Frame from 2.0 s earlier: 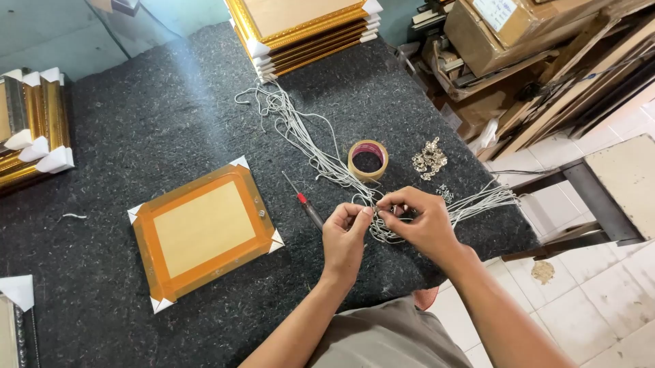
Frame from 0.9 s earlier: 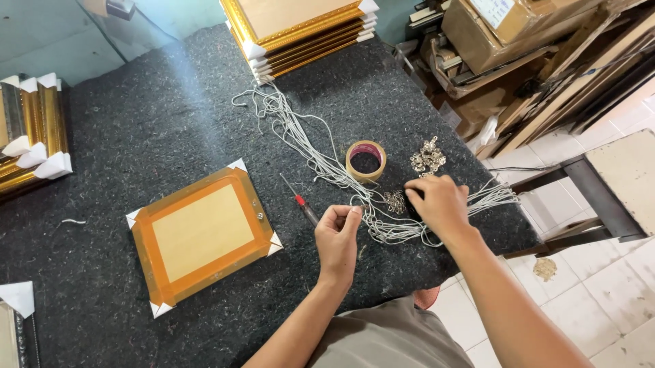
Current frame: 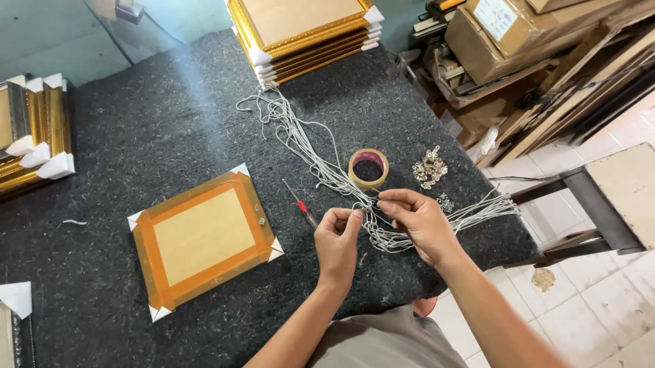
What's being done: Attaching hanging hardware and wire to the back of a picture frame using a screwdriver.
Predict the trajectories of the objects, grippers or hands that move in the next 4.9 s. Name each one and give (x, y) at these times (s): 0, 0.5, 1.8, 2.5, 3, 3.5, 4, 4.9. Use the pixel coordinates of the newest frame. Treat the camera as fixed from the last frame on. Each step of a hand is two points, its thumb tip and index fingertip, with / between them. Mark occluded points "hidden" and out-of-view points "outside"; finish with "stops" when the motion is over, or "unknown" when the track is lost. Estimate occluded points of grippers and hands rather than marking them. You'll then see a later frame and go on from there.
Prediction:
small metal ring hanger: (361, 210) (362, 210) (363, 212) (364, 211) (366, 215) (373, 219) (370, 214) (378, 219)
left hand: (358, 210)/(360, 218) (359, 213)/(359, 218) (359, 215)/(361, 220) (361, 214)/(362, 219) (361, 215)/(362, 221) (369, 216)/(369, 225) (365, 214)/(368, 222) (375, 219)/(373, 218)
right hand: (380, 206)/(381, 195) (371, 214)/(372, 204) (374, 216)/(373, 205) (373, 220)/(372, 210) (369, 224)/(369, 211) (369, 229)/(372, 213) (382, 213)/(371, 204) (383, 224)/(383, 203)

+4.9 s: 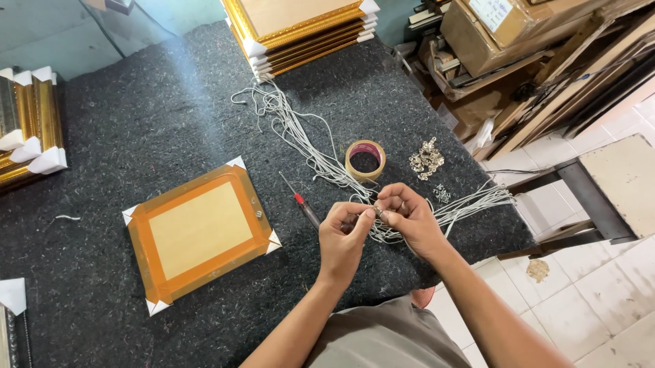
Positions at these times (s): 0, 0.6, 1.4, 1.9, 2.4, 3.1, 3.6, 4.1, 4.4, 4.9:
small metal ring hanger: (376, 210) (378, 212) (376, 213) (392, 214) (427, 196) (374, 200) (302, 223) (304, 212) (313, 206) (325, 207)
tiny metal screw: hidden hidden hidden hidden (453, 187) (402, 192) (374, 198) (344, 205) (324, 209) (329, 208)
left hand: (372, 209)/(371, 208) (381, 217)/(372, 210) (369, 215)/(373, 217) (390, 218)/(390, 214) (420, 198)/(426, 191) (373, 202)/(372, 196) (303, 228)/(301, 222) (305, 218)/(303, 209) (313, 213)/(310, 204) (326, 214)/(322, 204)
right hand: (381, 215)/(380, 194) (383, 213)/(388, 198) (384, 215)/(388, 202) (460, 184)/(456, 179) (460, 194)/(456, 192) (402, 195)/(406, 190) (352, 214)/(346, 210) (330, 227)/(332, 222) (326, 218)/(324, 204) (333, 215)/(329, 201)

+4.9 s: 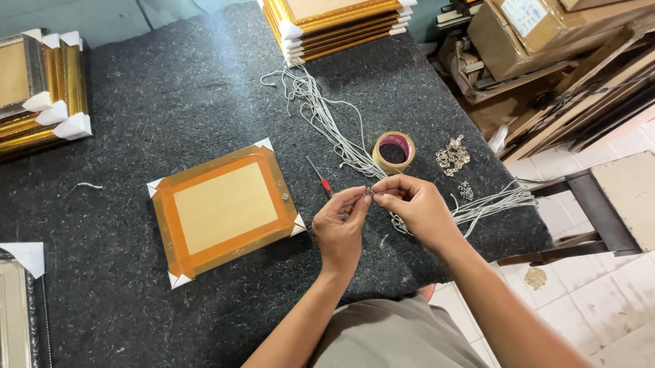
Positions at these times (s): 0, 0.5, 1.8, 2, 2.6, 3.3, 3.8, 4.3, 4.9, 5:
right hand: (376, 199)/(372, 186) (370, 192)/(371, 182) (370, 184)/(364, 195) (369, 186)/(365, 196) (375, 183)/(371, 197) (372, 176)/(363, 192) (361, 186)/(362, 186) (364, 184)/(365, 195) (366, 191)/(369, 190) (367, 193)/(369, 193)

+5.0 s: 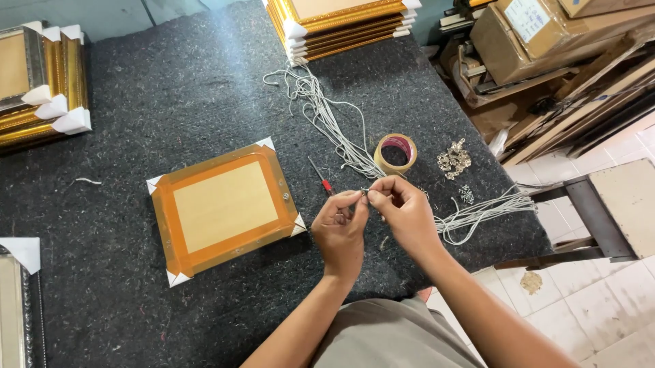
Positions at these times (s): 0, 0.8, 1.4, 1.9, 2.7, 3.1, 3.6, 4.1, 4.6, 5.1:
small picture frame with taped back: (225, 209) (225, 209) (225, 209) (225, 209) (225, 209) (225, 209) (225, 209) (225, 209) (235, 205) (254, 201)
screwdriver with red collar: (329, 188) (329, 188) (329, 188) (329, 188) (329, 188) (329, 188) (329, 188) (325, 206) (290, 234) (310, 207)
small metal ring hanger: (364, 191) (367, 193) (370, 196) (370, 194) (371, 199) (367, 205) (293, 229) (171, 278) (181, 266) (202, 255)
tiny metal screw: (366, 191) (372, 194) (371, 196) (371, 194) (372, 199) (368, 205) (295, 228) hidden hidden hidden
left hand: (365, 199)/(362, 192) (367, 202)/(366, 195) (368, 203)/(368, 197) (369, 203)/(368, 197) (369, 207)/(369, 201) (365, 213)/(364, 207) (296, 241)/(297, 232) (169, 286)/(169, 275) (179, 272)/(179, 263) (199, 260)/(198, 250)
right hand: (370, 194)/(372, 195) (378, 196)/(380, 194) (378, 189)/(374, 201) (378, 190)/(376, 196) (380, 193)/(377, 204) (374, 203)/(374, 207) (332, 219)/(330, 214) (320, 231)/(322, 215) (278, 262)/(298, 234) (306, 227)/(318, 205)

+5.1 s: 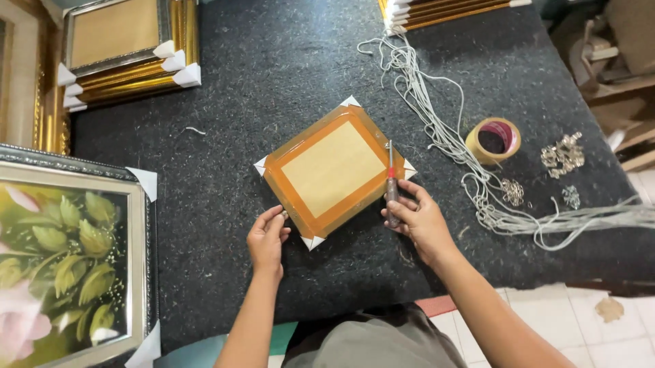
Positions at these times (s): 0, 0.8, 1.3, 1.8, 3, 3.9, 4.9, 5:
screwdriver with red collar: (391, 184) (316, 243) (320, 235) (317, 236) (298, 216) (282, 206) stops
right hand: (388, 203)/(401, 183) (324, 266)/(322, 239) (335, 253)/(324, 234) (325, 252)/(320, 235) (306, 232)/(298, 218) (285, 213)/(272, 201) (300, 213)/(284, 202) (299, 213)/(283, 202)

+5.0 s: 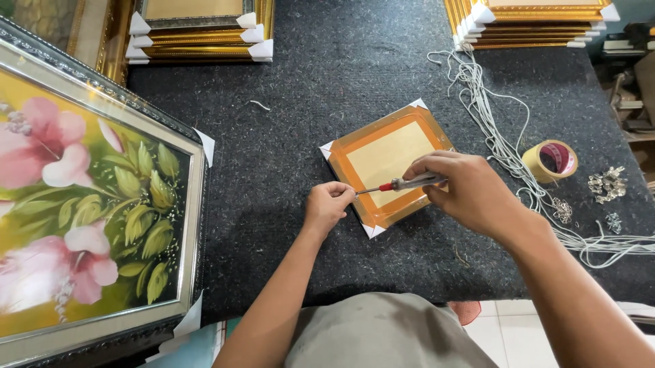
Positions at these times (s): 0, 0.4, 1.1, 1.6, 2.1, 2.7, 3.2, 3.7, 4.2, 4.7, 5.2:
screwdriver with red collar: (397, 185) (401, 186) (408, 180) (405, 182) (401, 185) (388, 189) (381, 191) (372, 194) (367, 192) (374, 188) (361, 196)
tiny metal screw: (355, 192) (359, 192) (353, 183) (355, 186) (357, 188) (358, 200) (357, 201) (354, 204) (352, 199) (353, 201) (345, 202)
left hand: (355, 196)/(354, 190) (356, 195)/(357, 190) (349, 184)/(350, 180) (353, 186)/(352, 182) (354, 189)/(354, 185) (353, 198)/(357, 195) (353, 200)/(356, 196) (364, 208)/(351, 213) stops
right hand: (427, 190)/(410, 177) (419, 198)/(411, 185) (430, 187)/(422, 171) (423, 189)/(419, 175) (422, 195)/(407, 180) (406, 193)/(391, 178) (392, 196)/(376, 187) (390, 198)/(373, 195) (373, 193)/(374, 192) (390, 189)/(384, 172) (375, 192)/(387, 197)

